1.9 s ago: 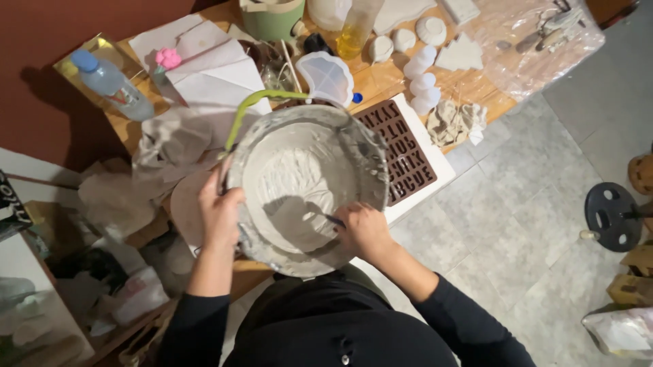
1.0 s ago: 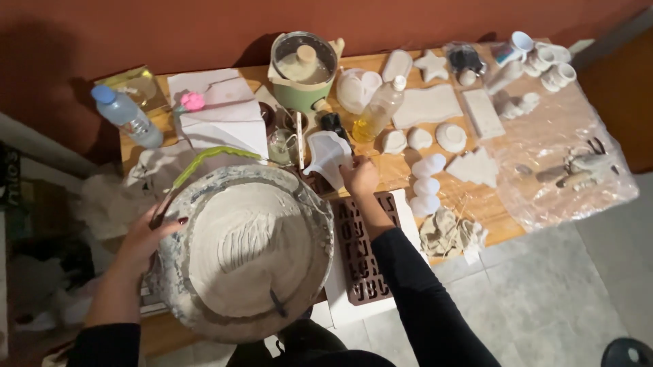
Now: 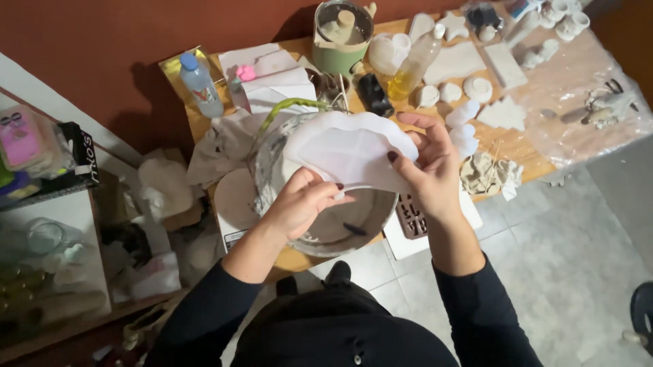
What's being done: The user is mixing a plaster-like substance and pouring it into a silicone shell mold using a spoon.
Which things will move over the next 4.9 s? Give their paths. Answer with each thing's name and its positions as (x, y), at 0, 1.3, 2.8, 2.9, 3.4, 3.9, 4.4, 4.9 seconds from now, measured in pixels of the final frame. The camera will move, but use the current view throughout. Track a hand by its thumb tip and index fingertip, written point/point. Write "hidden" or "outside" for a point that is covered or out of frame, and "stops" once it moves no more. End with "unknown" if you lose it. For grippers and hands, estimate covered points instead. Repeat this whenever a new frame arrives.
spoon with dark handle: (346, 225) hidden (330, 203) (330, 202) (429, 174) (393, 157) (363, 160) (368, 150)
translucent shell-shaped silicone mold: (349, 153) (260, 149) (231, 152) (232, 150) (289, 143) (351, 168) (341, 164) (343, 164)
left hand: (336, 187)/(339, 178) (282, 187)/(275, 164) (241, 195)/(231, 166) (241, 194)/(234, 164) (287, 185)/(282, 185) (332, 208)/(343, 194) (328, 199)/(343, 172) (326, 199)/(341, 180)
right hand: (395, 161)/(403, 122) (303, 220)/(281, 200) (340, 201)/(335, 199) (344, 199)/(338, 196) (449, 174)/(437, 164) (422, 146)/(406, 140) (396, 152)/(381, 148) (407, 139)/(392, 135)

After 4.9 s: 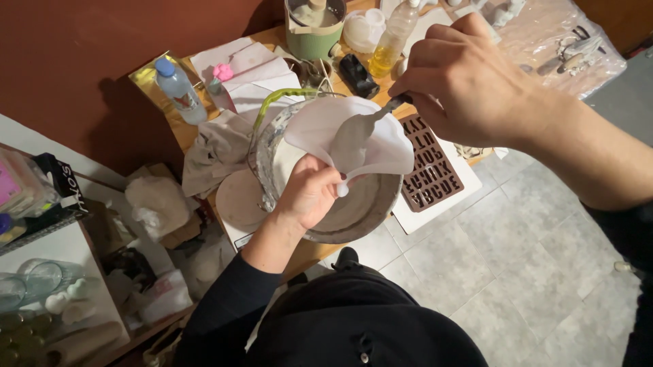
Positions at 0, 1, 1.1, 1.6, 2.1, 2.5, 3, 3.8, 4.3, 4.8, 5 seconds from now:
spoon with dark handle: (382, 111) (438, 123) (423, 158) (342, 194) (361, 201) stops
translucent shell-shaped silicone mold: (349, 137) (307, 114) (300, 105) (307, 89) (304, 100) (304, 103) (310, 100) (302, 96) (312, 102) (323, 137) (320, 141)
left hand: (338, 174)/(350, 153) (307, 149)/(317, 121) (301, 142)/(309, 122) (307, 134)/(316, 121) (309, 141)/(312, 122) (291, 131)/(310, 114) (293, 138)/(324, 128) (292, 138)/(309, 118) (299, 138)/(316, 119) (290, 138)/(334, 137) (288, 146)/(322, 131)
right hand: (418, 97)/(402, 94) (472, 121)/(458, 112) (444, 155)/(437, 152) (348, 191)/(350, 183) (348, 125)/(336, 135) (348, 131)/(339, 135) (353, 134)/(343, 135) (387, 122)/(338, 130) (379, 137)/(343, 138) (374, 177)/(350, 169) (381, 199)/(376, 190)

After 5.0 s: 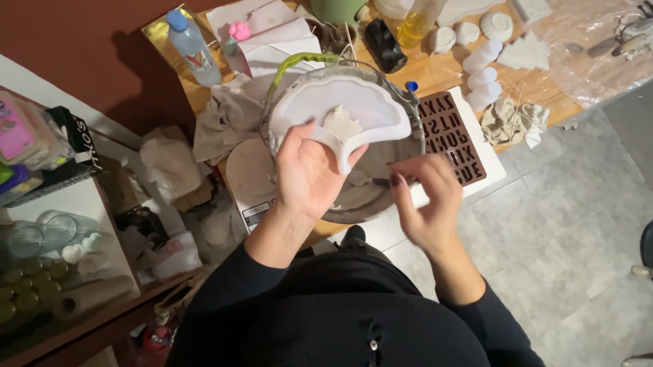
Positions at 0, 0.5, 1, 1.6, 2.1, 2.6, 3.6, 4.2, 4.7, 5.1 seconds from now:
translucent shell-shaped silicone mold: (339, 114) (348, 110) (344, 111) (355, 122) (390, 164) (395, 173) (396, 175) (413, 178) (415, 188) (425, 195)
left hand: (304, 118)/(342, 103) (352, 180)/(360, 125) (348, 179)/(351, 109) (354, 189)/(362, 121) (360, 213)/(382, 161) (353, 190)/(353, 165) (352, 191)/(348, 176) (358, 203)/(354, 184) (372, 223)/(367, 204) (369, 232)/(365, 217)
right hand: (399, 181)/(395, 170) (389, 184)/(365, 153) (414, 163)/(397, 133) (438, 143)/(400, 126) (423, 149)/(410, 128) (429, 173)/(415, 155) (431, 170)/(416, 153) (453, 173)/(439, 148) (456, 179)/(449, 142) (477, 176)/(462, 142)

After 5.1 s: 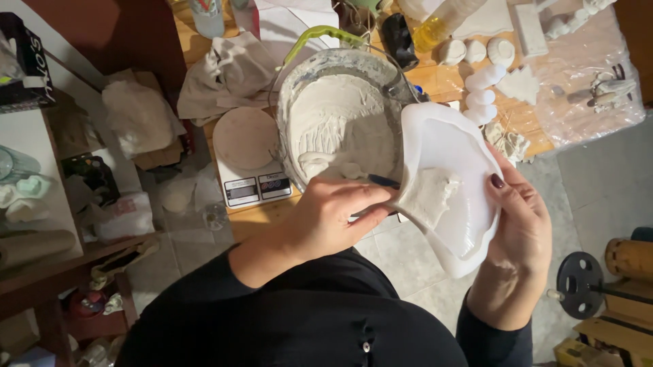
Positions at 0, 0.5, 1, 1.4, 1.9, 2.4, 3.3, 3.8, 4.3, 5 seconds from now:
translucent shell-shaped silicone mold: (447, 187) (447, 189) (446, 181) (448, 188) (451, 183) (450, 183) (461, 181) (464, 182) (446, 189) (453, 183)
left hand: (387, 210)/(389, 193) (381, 217)/(386, 203) (378, 211)/(382, 195) (379, 218)/(390, 188) (385, 219)/(388, 187) (386, 221)/(384, 186) (397, 219)/(398, 181) (395, 217)/(391, 171) (404, 227)/(401, 197) (406, 224)/(399, 183)
right hand: (496, 181)/(485, 147) (503, 175)/(487, 142) (506, 172)/(492, 140) (510, 172)/(491, 139) (510, 177)/(489, 148) (509, 176)/(487, 146) (516, 175)/(483, 167) (519, 178)/(483, 164) (489, 184)/(457, 167) (502, 188)/(486, 157)

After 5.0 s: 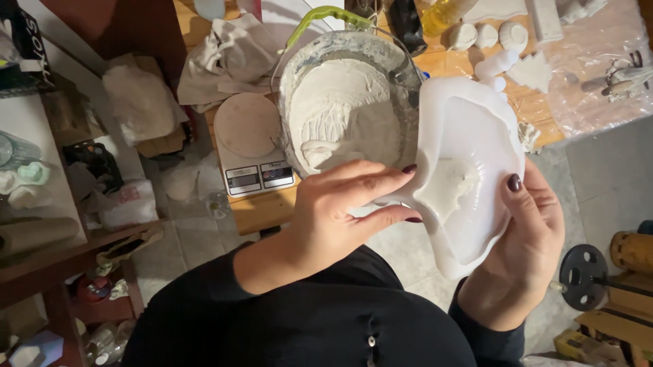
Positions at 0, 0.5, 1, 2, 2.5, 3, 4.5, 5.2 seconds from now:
translucent shell-shaped silicone mold: (464, 173) (440, 158) (486, 124) (554, 82) (501, 97) (472, 108) (459, 101) (465, 100)
left hand: (413, 215)/(407, 171) (410, 184)/(409, 153) (450, 142)/(457, 107) (519, 111)/(519, 70) (457, 119)/(461, 92) (423, 129)/(427, 101) (418, 120)/(418, 87) (427, 128)/(432, 78)
right hand: (515, 180)/(499, 147) (469, 155)/(445, 137) (516, 121)/(484, 105) (583, 81)/(554, 62) (531, 96)/(502, 86) (506, 105)/(480, 99) (490, 106)/(467, 105) (495, 103)/(467, 102)

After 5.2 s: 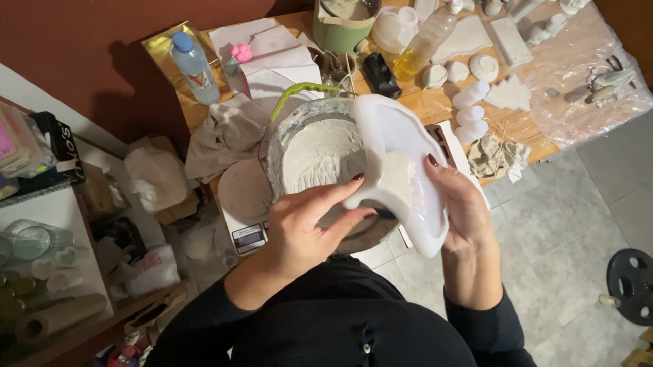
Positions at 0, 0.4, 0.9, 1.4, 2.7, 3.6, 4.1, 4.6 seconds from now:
translucent shell-shaped silicone mold: (401, 173) (405, 169) (407, 170) (414, 163) (391, 174) (366, 173) (372, 171) (377, 166)
left hand: (369, 210)/(356, 178) (363, 216)/(336, 186) (349, 218)/(330, 217) (355, 220)/(347, 187) (350, 212)/(361, 193) (326, 164)/(331, 169) (315, 180)/(322, 174) (346, 199)/(336, 181)
right hand: (434, 162)/(413, 164) (442, 158)/(420, 155) (442, 160)/(420, 153) (448, 157)/(426, 153) (421, 171)/(404, 152) (387, 171)/(382, 161) (397, 167)/(391, 161) (400, 157)/(392, 144)

